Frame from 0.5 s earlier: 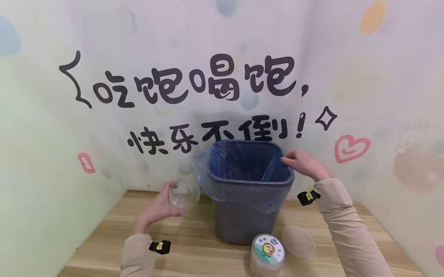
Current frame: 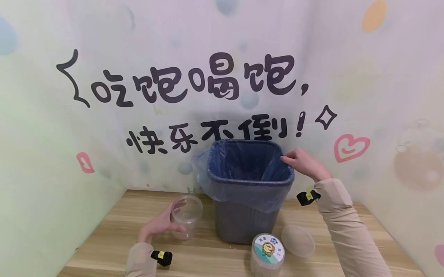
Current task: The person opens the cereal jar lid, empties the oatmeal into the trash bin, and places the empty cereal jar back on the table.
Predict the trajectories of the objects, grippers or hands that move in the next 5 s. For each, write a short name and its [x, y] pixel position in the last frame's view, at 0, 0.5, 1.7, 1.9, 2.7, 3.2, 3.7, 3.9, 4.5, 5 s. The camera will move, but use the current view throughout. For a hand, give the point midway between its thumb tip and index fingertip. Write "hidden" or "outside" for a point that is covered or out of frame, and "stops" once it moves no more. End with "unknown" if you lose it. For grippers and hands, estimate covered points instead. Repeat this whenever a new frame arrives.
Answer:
clear cereal jar: [266, 265] [266, 265] [266, 265] [266, 265] [266, 265] [266, 265] [267, 265] [268, 265] [266, 261] [257, 253]
left hand: [184, 213] [183, 214] [199, 228] [203, 233] [227, 242] [246, 255] [261, 256] [264, 256] stops
right hand: [285, 163] [279, 160] [283, 204] [282, 210] [281, 224] [279, 234] [283, 242] [284, 243] [281, 245] [265, 246]

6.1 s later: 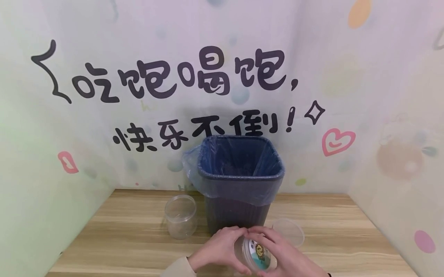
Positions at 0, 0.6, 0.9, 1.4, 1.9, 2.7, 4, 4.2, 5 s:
clear cereal jar: [244, 252] [242, 248] [242, 250] [238, 254] [232, 258] [224, 266] [224, 265] [218, 264] [197, 257]
jar lid with cartoon label: [258, 252] [255, 247] [255, 248] [253, 254] [249, 258] [244, 269] [243, 266] [246, 262] [253, 262]
left hand: [250, 253] [249, 251] [249, 253] [246, 253] [241, 260] [236, 265] [233, 264] [226, 262] [198, 256]
right hand: [248, 252] [251, 241] [250, 242] [246, 253] [245, 266] outside [234, 270] [237, 268] [242, 267]

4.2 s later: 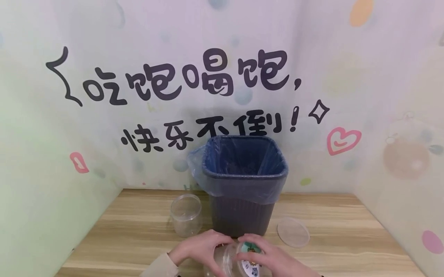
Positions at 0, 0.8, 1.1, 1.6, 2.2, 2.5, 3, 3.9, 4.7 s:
clear cereal jar: [223, 261] [202, 253] [200, 254] [200, 254] [198, 259] [198, 259] [197, 258] [199, 248] [204, 213]
left hand: [231, 260] [203, 253] [199, 253] [201, 254] [200, 260] [199, 260] [199, 261] [200, 248] [204, 211]
right hand: [241, 266] [247, 265] [249, 263] [280, 224] [284, 157] [278, 152] [275, 157] stops

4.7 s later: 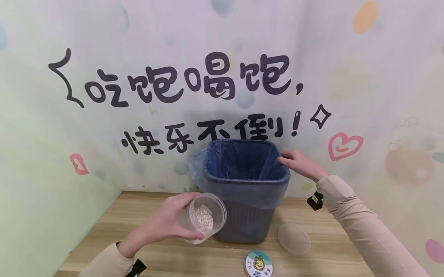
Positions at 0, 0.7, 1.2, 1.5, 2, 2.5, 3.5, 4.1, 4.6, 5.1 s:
clear cereal jar: [203, 217] [194, 185] [187, 160] [187, 152] [195, 141] [205, 139] [211, 142] [213, 143] [216, 144] [219, 145]
left hand: [204, 216] [195, 182] [187, 157] [186, 148] [196, 137] [206, 137] [216, 140] [218, 144] [220, 145] [222, 146]

